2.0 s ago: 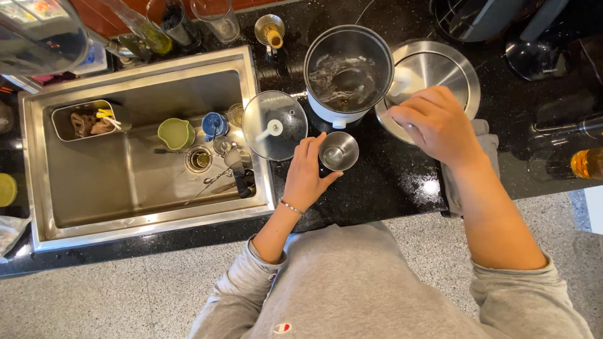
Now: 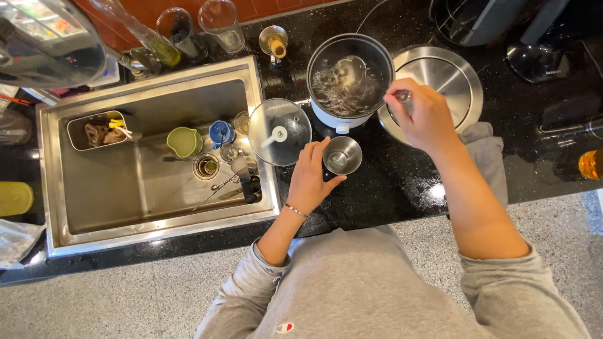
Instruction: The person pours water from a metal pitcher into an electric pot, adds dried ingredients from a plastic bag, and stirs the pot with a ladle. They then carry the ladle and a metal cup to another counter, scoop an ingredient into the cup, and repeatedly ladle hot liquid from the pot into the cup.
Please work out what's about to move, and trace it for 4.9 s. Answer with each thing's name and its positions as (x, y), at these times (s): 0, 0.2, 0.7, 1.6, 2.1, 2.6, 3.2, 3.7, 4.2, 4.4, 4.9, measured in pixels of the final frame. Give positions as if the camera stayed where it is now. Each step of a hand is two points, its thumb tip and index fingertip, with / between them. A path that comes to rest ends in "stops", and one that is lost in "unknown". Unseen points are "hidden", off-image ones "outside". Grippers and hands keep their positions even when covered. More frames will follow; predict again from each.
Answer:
metal ladle: (377, 86) (388, 89) (378, 90) (392, 95) (423, 80) (321, 116) (224, 151) (371, 164) (428, 107) (418, 99) (410, 102)
left hand: (344, 178)/(327, 137) (343, 179)/(327, 138) (343, 178)/(327, 138) (335, 170)/(303, 135) (305, 180)/(293, 162) (188, 204)/(184, 200) (135, 221)/(135, 216) (224, 242)/(226, 232) (349, 197)/(342, 173) (358, 189)/(349, 164) (359, 181)/(351, 161)
right hand: (387, 97)/(393, 92) (399, 100)/(405, 95) (390, 103)/(391, 99) (422, 134)/(419, 131) (476, 86)/(473, 83) unknown

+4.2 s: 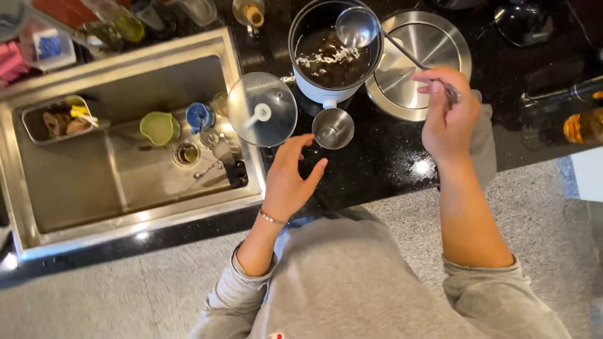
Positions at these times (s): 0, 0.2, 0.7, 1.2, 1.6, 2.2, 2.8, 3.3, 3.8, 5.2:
metal ladle: (398, 47) (385, 39) (377, 46) (377, 46) (380, 36) (374, 70) (388, 62) (385, 65) (387, 64) (389, 53)
left hand: (323, 164)/(311, 138) (332, 154)/(318, 128) (333, 145)/(321, 124) (331, 143)/(321, 124) (331, 143)/(321, 124) (331, 143)/(321, 125) (331, 143)/(321, 125) (331, 143)/(321, 125) (330, 144)/(321, 126) (335, 149)/(324, 128)
right hand: (438, 81)/(431, 74) (420, 64)/(413, 59) (409, 75)/(402, 70) (407, 75)/(402, 70) (416, 68)/(410, 65) (404, 82)/(399, 79) (433, 61)/(427, 63) (431, 69)/(424, 69) (430, 72)/(422, 74) (434, 55)/(426, 54)

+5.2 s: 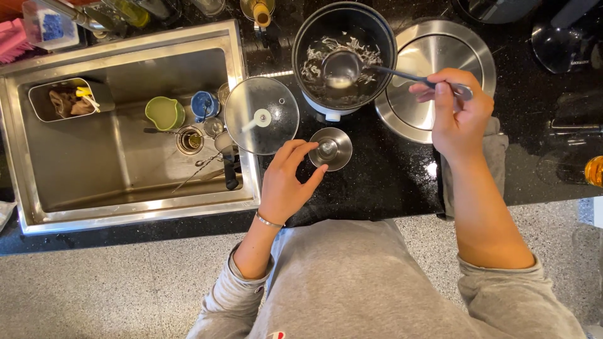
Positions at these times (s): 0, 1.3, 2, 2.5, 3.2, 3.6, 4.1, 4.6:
metal ladle: (392, 73) (377, 93) (386, 70) (385, 86) (383, 85) (390, 92) (389, 102) (389, 108)
left hand: (324, 167)/(315, 145) (331, 176)/(312, 134) stops
right hand: (440, 81)/(432, 79) (415, 104)/(410, 99) (410, 95)/(404, 92) (424, 80)/(419, 80) (427, 69)/(420, 72) (438, 86)/(432, 86) (433, 113)/(428, 110) (430, 128)/(427, 126)

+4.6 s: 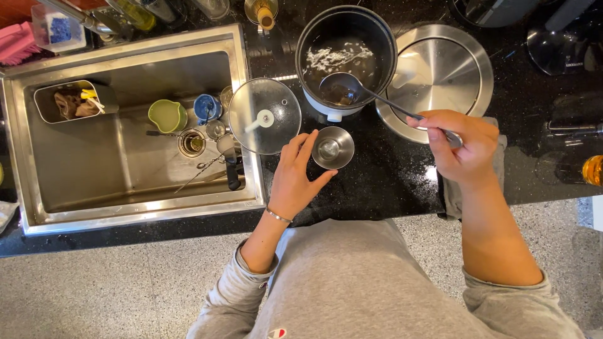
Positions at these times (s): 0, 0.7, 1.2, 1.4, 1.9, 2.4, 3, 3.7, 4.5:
metal ladle: (388, 103) (391, 105) (390, 83) (387, 88) (387, 89) (387, 87) (371, 67) (375, 67) (350, 71)
left hand: (333, 173)/(315, 130) (334, 174)/(316, 131) (348, 148)/(324, 110) (351, 137)/(322, 98) (356, 130)/(328, 90) (353, 133)/(330, 97) (327, 158)/(310, 169) (326, 158)/(317, 147) (335, 163)/(315, 133)
right hand: (429, 122)/(426, 119) (431, 126)/(427, 122) (442, 96)/(436, 89) (435, 95)/(430, 90) (435, 92)/(430, 88) (434, 90)/(429, 86) (405, 106)/(393, 99) (401, 109)/(389, 100) (379, 107)/(366, 95)

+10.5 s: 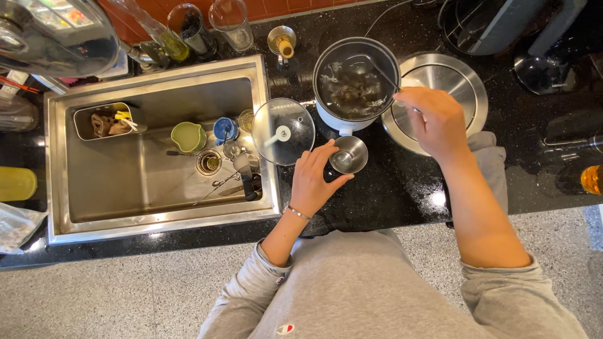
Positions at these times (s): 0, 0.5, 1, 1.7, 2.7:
metal ladle: (386, 80) (398, 86) (395, 81) (389, 103) (394, 101)
right hand: (406, 103)/(398, 96) (421, 110)/(415, 106) (410, 107)/(403, 100) (418, 112)/(412, 110) (426, 100)/(426, 98)

